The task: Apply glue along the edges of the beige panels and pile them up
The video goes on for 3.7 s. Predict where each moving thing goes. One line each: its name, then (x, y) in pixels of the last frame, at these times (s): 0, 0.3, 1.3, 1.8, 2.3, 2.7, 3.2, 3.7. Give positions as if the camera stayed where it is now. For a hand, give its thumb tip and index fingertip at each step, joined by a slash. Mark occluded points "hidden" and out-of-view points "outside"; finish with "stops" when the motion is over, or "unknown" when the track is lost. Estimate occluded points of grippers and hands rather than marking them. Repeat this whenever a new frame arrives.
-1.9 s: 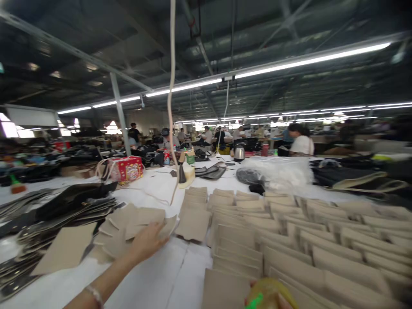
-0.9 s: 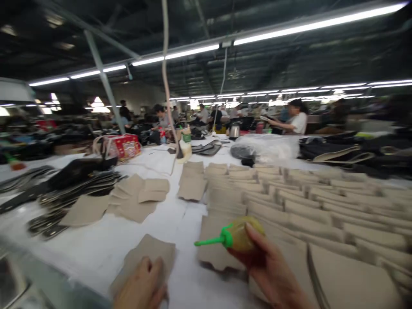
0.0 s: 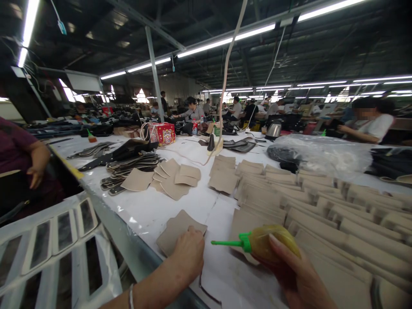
glue bottle with green nozzle: (270, 245) (248, 234) (233, 226) (233, 229) (228, 240) (230, 242) (225, 248) (232, 233)
left hand: (194, 249)/(198, 242) (189, 240)/(203, 224) (192, 240)/(203, 232) (191, 240)/(201, 235) (191, 240)/(200, 231) (190, 241)/(199, 231) (191, 242)/(200, 232) (192, 240)/(202, 233)
right hand: (270, 235)/(263, 228) (242, 230)/(252, 215) (224, 224)/(234, 212) (224, 225)/(234, 216) (221, 236)/(228, 226) (221, 242)/(229, 230) (219, 243)/(227, 229) (224, 229)/(233, 216)

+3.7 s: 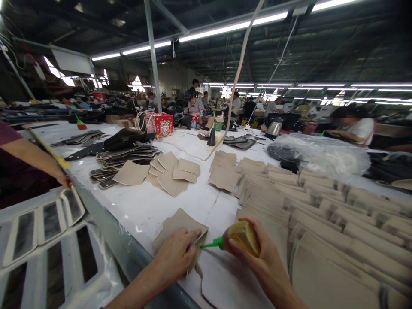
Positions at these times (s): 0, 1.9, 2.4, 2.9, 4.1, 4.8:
glue bottle with green nozzle: (240, 239) hidden hidden hidden (295, 249) (278, 245)
small stack of beige panels: (180, 235) (223, 181) stops
small stack of beige panels: hidden (192, 166) (187, 158) (189, 224) (182, 225) (196, 232)
left hand: (193, 242)/(203, 233) (193, 172)/(188, 164) (180, 156)/(185, 155) (192, 245)/(206, 227) (187, 244)/(190, 235) (208, 246)/(217, 235)

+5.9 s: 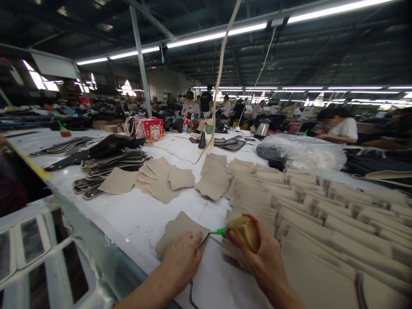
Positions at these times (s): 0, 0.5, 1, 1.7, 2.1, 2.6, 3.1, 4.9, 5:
glue bottle with green nozzle: (242, 233) (243, 239) (239, 247) (240, 255) (241, 246) (241, 234) (240, 249) hidden hidden
small stack of beige panels: (182, 237) (183, 238) (182, 238) (182, 239) (182, 239) (182, 238) (182, 239) (210, 194) (210, 194)
left hand: (195, 249)/(203, 241) (196, 248)/(204, 241) (196, 247)/(204, 237) (196, 248)/(203, 236) (195, 248)/(204, 237) (195, 247)/(205, 237) (195, 247)/(205, 236) (193, 188)/(191, 186) (191, 187)/(188, 182)
right hand: (232, 233)/(242, 218) (234, 234)/(241, 220) (232, 245)/(237, 231) (232, 256)/(238, 237) (233, 243)/(239, 223) (232, 237)/(239, 219) (232, 248)/(237, 229) unknown

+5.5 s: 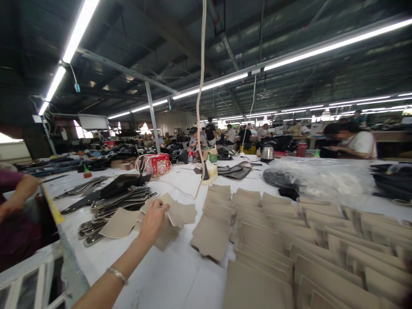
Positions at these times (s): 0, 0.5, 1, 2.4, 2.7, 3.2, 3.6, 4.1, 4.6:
glue bottle with green nozzle: hidden outside outside (221, 299) (223, 301) (225, 297) (227, 304) outside outside
small stack of beige panels: (161, 209) outside outside (162, 301) (162, 302) (163, 301) (162, 304) (162, 307) (162, 308)
left hand: (163, 211)/(170, 209) outside outside outside/(198, 298) outside/(194, 305) outside/(196, 299) outside/(194, 303) outside/(193, 299) outside/(193, 300)

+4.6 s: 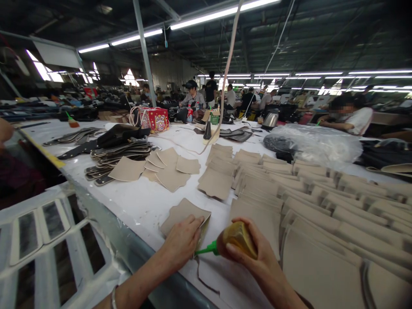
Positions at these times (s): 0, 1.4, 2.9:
glue bottle with green nozzle: (236, 241) (245, 222) (239, 241)
right hand: (230, 240)/(235, 221) (235, 226)/(241, 208) (233, 239)/(238, 223)

